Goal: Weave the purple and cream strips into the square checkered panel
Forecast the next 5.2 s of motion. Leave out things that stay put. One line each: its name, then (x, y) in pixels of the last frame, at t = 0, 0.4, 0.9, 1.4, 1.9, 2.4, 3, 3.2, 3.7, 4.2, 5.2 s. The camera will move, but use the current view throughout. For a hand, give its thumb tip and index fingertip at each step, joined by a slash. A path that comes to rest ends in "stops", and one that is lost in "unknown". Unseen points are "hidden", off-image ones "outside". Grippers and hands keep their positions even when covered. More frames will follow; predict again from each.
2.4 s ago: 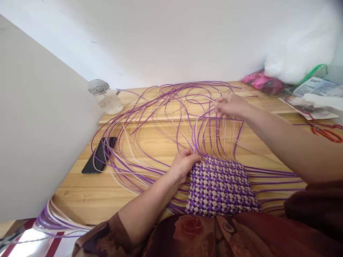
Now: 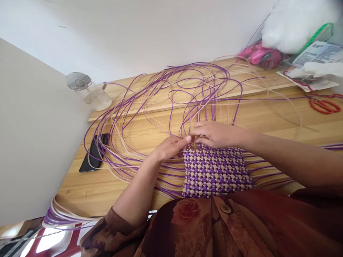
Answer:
pair of cream weaving strips: (195, 136) (201, 135) (206, 134) (209, 164) (205, 167) (205, 164) (205, 165) (206, 165) (206, 166) (206, 166) (210, 163)
left hand: (192, 138)/(184, 154) (201, 153)/(203, 152) (201, 154)/(201, 154) (205, 151)/(201, 151) (208, 153)/(200, 150) (208, 153)/(201, 151) (206, 151)/(201, 149) (206, 152)/(200, 149) (206, 149)/(201, 148) (207, 150)/(201, 148) (204, 143)/(200, 150)
right hand: (197, 140)/(194, 143) (202, 139)/(205, 144) (216, 132)/(207, 131) (202, 160)/(199, 140) (203, 140)/(197, 142) (195, 142)/(196, 144) (202, 144)/(208, 144) (197, 149)/(200, 149) (197, 135)/(198, 124) (200, 139)/(195, 144) (208, 146)/(215, 150)

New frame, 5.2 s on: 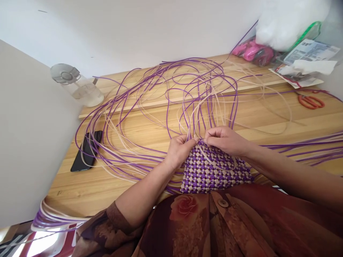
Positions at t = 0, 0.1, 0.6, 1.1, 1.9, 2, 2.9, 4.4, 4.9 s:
pair of purple weaving strips: hidden hidden hidden hidden hidden hidden (188, 125) (187, 129) (186, 132)
right hand: (206, 141)/(212, 145) (205, 141)/(212, 145) (209, 143)/(218, 148) (212, 152)/(211, 143) (221, 148)/(210, 149) (219, 145)/(212, 148) (209, 137)/(208, 139) (187, 129)/(191, 136) unknown

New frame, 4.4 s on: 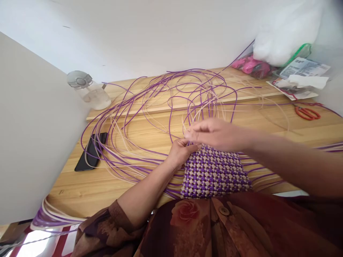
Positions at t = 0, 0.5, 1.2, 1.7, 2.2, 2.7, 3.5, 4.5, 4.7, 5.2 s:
pair of purple weaving strips: (190, 133) (188, 136) (186, 140) (180, 137) (190, 137) (174, 145) (162, 142) (161, 141) (163, 134) (162, 134)

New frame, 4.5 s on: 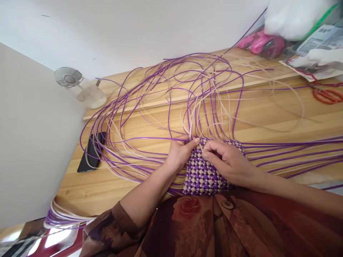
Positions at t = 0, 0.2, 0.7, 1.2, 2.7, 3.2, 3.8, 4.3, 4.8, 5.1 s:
pair of purple weaving strips: (158, 138) (160, 132) (159, 132) (159, 139) (157, 140) (154, 139) stops
pair of cream weaving strips: hidden hidden hidden hidden (205, 118) (202, 122) (197, 129) (206, 133) (212, 152) (215, 164)
left hand: (201, 139)/(199, 142) (203, 139)/(200, 143) (201, 138)/(199, 143) (199, 145)/(196, 143) (204, 141)/(199, 144) (203, 146)/(201, 144) (198, 138)/(197, 142) (203, 143)/(201, 142) (205, 142)/(202, 140) (206, 142)/(203, 141)
right hand: (203, 151)/(208, 159) (204, 151)/(209, 159) (204, 153)/(209, 160) (206, 154)/(207, 157) (206, 102)/(208, 106) unknown

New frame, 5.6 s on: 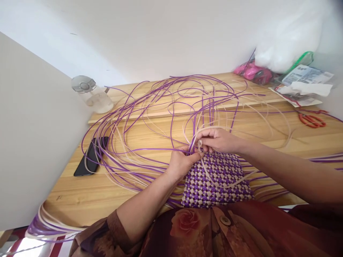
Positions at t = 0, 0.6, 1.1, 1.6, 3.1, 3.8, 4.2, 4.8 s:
pair of cream weaving strips: (209, 176) (208, 176) (209, 176) (209, 177) (210, 167) (210, 146) (206, 146) (210, 147)
right hand: (199, 142)/(195, 144) (197, 142)/(194, 146) (204, 140)/(203, 146) (198, 139)/(196, 142) (212, 170)/(212, 154) (215, 144)/(211, 149) (208, 143)/(213, 148) (209, 140)/(205, 140)

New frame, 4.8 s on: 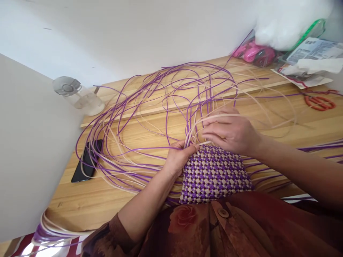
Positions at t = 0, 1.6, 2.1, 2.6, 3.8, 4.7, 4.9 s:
pair of cream weaving strips: hidden (189, 139) (186, 132) (182, 124) (170, 146) (161, 143) (161, 143)
left hand: (202, 146)/(196, 149) (200, 147)/(197, 148) (199, 147)/(196, 148) (200, 147)/(197, 148) (199, 147)/(194, 141) (195, 143)/(192, 146) (197, 143)/(192, 148)
right hand: (204, 136)/(200, 136) (192, 142)/(188, 143) unknown

